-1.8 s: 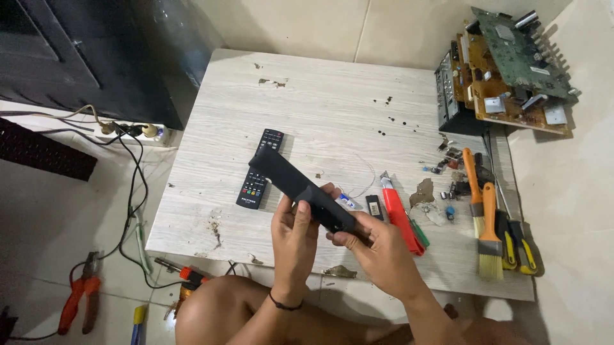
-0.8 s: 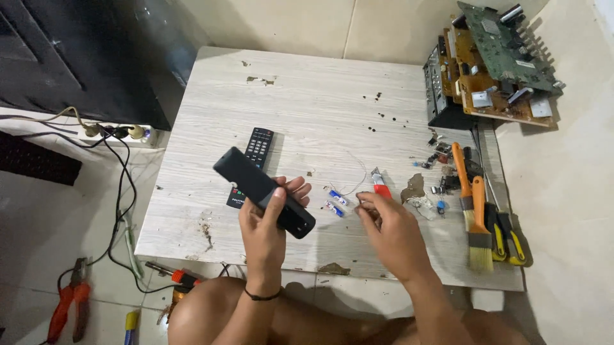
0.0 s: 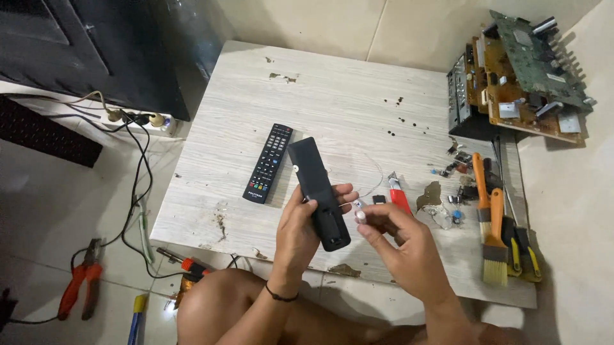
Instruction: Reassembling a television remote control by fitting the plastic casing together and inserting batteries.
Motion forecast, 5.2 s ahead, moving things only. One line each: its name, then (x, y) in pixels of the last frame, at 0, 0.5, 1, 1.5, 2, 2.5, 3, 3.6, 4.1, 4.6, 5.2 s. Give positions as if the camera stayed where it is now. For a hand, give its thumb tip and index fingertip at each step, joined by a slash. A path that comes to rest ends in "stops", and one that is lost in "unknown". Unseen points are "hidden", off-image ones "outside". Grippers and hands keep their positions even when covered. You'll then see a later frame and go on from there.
black remote with blue and white buttons: (319, 194) (322, 193) (321, 193) (317, 191) (318, 186) (306, 184) (313, 186) (331, 193) (323, 190) (335, 188) (331, 212)
blue and white battery: (361, 217) (359, 221) (344, 222) (334, 220) (335, 215) (324, 213) (329, 216) hidden hidden hidden hidden
blue and white battery: (358, 203) (358, 203) (358, 203) (358, 203) (358, 203) (352, 198) (369, 212) (343, 219) hidden hidden hidden
left hand: (314, 204)/(325, 174) (319, 201)/(323, 170) (322, 203)/(327, 173) (318, 200)/(318, 172) (318, 197)/(317, 168) (302, 191)/(295, 163) (308, 193)/(305, 167) (331, 203)/(335, 177) (324, 203)/(326, 173) (343, 213)/(327, 169) (331, 200)/(341, 196)
right hand: (359, 233)/(357, 216) (358, 239)/(359, 209) (352, 233)/(354, 229) (341, 241)/(342, 234) (341, 230)/(343, 226) (359, 209)/(365, 205) (380, 209)/(381, 203) (347, 226)/(348, 213) (336, 234)/(328, 220) (346, 236)/(348, 190) (340, 241)/(336, 222)

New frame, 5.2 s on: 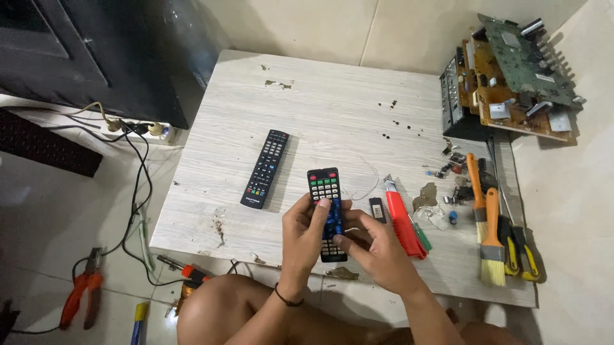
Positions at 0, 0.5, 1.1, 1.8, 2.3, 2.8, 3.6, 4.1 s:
black remote with blue and white buttons: (327, 215) (326, 217) (327, 219) (325, 224) (338, 227) (336, 233) stops
left hand: (326, 203)/(337, 199) (326, 204)/(336, 198) (326, 205)/(335, 200) (321, 200)/(331, 197) (323, 198)/(335, 186) (315, 195)/(325, 195) (322, 195)/(326, 203) (328, 198)/(328, 204)
right hand: (336, 244)/(333, 225) (333, 245)/(332, 225) (333, 247)/(332, 229) (334, 250)/(331, 233) (343, 231)/(332, 224) (338, 235)/(329, 237) (333, 240)/(327, 241) (333, 238)/(328, 241)

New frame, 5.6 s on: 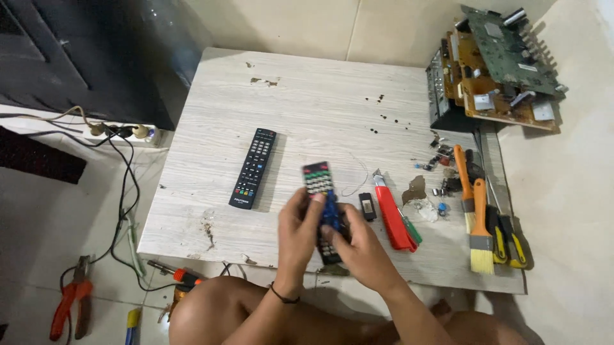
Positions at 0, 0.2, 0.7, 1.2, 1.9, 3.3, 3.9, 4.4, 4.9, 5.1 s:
black remote with blue and white buttons: (326, 211) (307, 204) (282, 187) (284, 186) (320, 182) (323, 183) (318, 182) (323, 184) (331, 188) (332, 189)
blue and white battery: hidden hidden (304, 212) (297, 216) (327, 216) (332, 218) (331, 222) (332, 217) hidden hidden
blue and white battery: hidden hidden (299, 213) (291, 217) (320, 217) (326, 218) (323, 213) (326, 219) stops
black battery cover with label: (367, 206) (367, 206) (367, 206) (363, 206) (346, 215) (354, 213) (338, 213) (343, 219) (335, 221) (334, 223)
left hand: (321, 201)/(324, 191) (299, 192)/(306, 184) (271, 185)/(283, 165) (265, 186)/(288, 173) (313, 217)/(313, 173) (319, 222)/(314, 174) (323, 224)/(312, 173) (318, 221)/(315, 176) (319, 221)/(322, 182) (321, 223)/(323, 181)
right hand: (325, 231)/(324, 208) (322, 240)/(319, 223) (350, 221)/(348, 205) (361, 226)/(363, 209) (343, 232)/(344, 207) (357, 221)/(365, 176) (343, 224)/(343, 217) (343, 229)/(350, 184) (335, 228)/(332, 204) (336, 230)/(329, 205)

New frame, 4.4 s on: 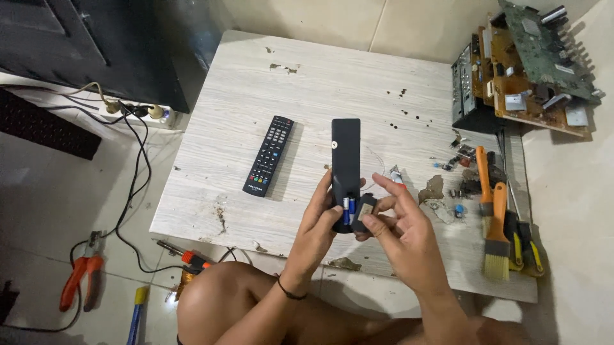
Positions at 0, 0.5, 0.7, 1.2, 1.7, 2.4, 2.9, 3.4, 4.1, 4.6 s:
black remote with blue and white buttons: (345, 175) (352, 180) (354, 181) (350, 180) (325, 154) (321, 131) (351, 172) (361, 178) (355, 175) (336, 167)
blue and white battery: (352, 210) hidden hidden hidden hidden hidden hidden hidden hidden (334, 202)
blue and white battery: (345, 211) (347, 208) (347, 208) hidden hidden hidden hidden hidden hidden (327, 200)
black battery cover with label: (364, 213) (356, 214) (355, 216) (350, 218) hidden hidden (344, 204) (351, 207) (355, 202) (367, 224)
left hand: (338, 213)/(337, 167) (339, 213)/(343, 173) (340, 215)/(345, 173) (345, 218)/(341, 171) (327, 184)/(321, 147) (316, 153)/(313, 132) (333, 192)/(342, 169) (339, 199)/(349, 177) (334, 196)/(340, 174) (315, 184)/(324, 160)
right hand: (364, 222)/(374, 177) (356, 221)/(354, 196) (356, 223)/(351, 197) (358, 225)/(348, 197) (381, 219)/(376, 206) (381, 211)/(375, 193) (352, 206)/(351, 189) (349, 211)/(356, 198) (348, 211)/(356, 209) (375, 225)/(370, 213)

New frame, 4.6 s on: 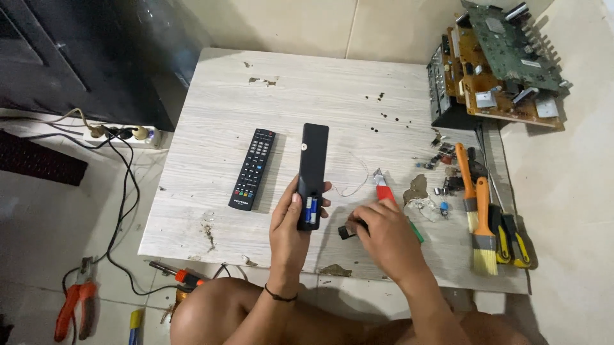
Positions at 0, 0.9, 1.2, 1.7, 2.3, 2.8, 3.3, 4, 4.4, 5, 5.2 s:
black remote with blue and white buttons: (312, 176) (337, 187) (323, 182) (328, 181) (320, 161) (288, 86) (268, 102) stops
black Polytron remote: (252, 169) (252, 169) (252, 169) (252, 169) (252, 169) (252, 169) (257, 157) (322, 190) (322, 189) stops
blue and white battery: (315, 211) (323, 214) (326, 215) (330, 213) (349, 202) (365, 197) (368, 194) (357, 199) (347, 213) (351, 209) (352, 210)
blue and white battery: (308, 210) (335, 219) (342, 217) (364, 216) (365, 212) (385, 207) (383, 203) (380, 210) (376, 216) (370, 220) (368, 222)
left hand: (294, 195)/(303, 170) (322, 211)/(330, 187) (313, 205)/(316, 177) (317, 207)/(321, 178) (322, 190)/(316, 160) (276, 107)/(273, 76) (277, 163)/(248, 130) (320, 203)/(322, 169) stops
right hand: (358, 231)/(352, 219) (328, 225)/(339, 222) (344, 216)/(345, 208) (329, 222)/(337, 214) (344, 211)/(340, 210) (361, 206)/(356, 203) (364, 202)/(359, 205) (356, 209)/(354, 189) (349, 215)/(353, 207) (360, 216)/(345, 201) (353, 217)/(343, 209)

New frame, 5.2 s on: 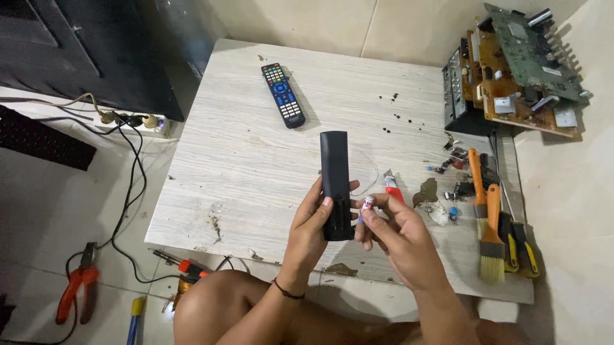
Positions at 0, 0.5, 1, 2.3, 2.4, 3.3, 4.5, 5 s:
black Polytron remote: (337, 186) (339, 186) (334, 188) (322, 182) (320, 185) (324, 192) (346, 186) (361, 184)
blue and white battery: (366, 208) (345, 216) (338, 213) (329, 212) (329, 210) (324, 214) hidden hidden
blue and white battery: (382, 221) (377, 224) hidden (356, 212) (355, 210) (364, 214) (343, 215) (339, 211)
left hand: (330, 201)/(334, 169) (332, 204)/(340, 172) (332, 204)/(339, 171) (320, 195)/(324, 164) (319, 193)/(326, 166) (315, 193)/(329, 168) (328, 201)/(330, 171) (327, 200)/(329, 170)
right hand: (366, 215)/(356, 206) (347, 223)/(354, 209) (337, 222)/(337, 207) (361, 213)/(360, 201) (364, 213)/(364, 204) (374, 209)/(373, 199) (348, 223)/(345, 205) (350, 222)/(347, 210)

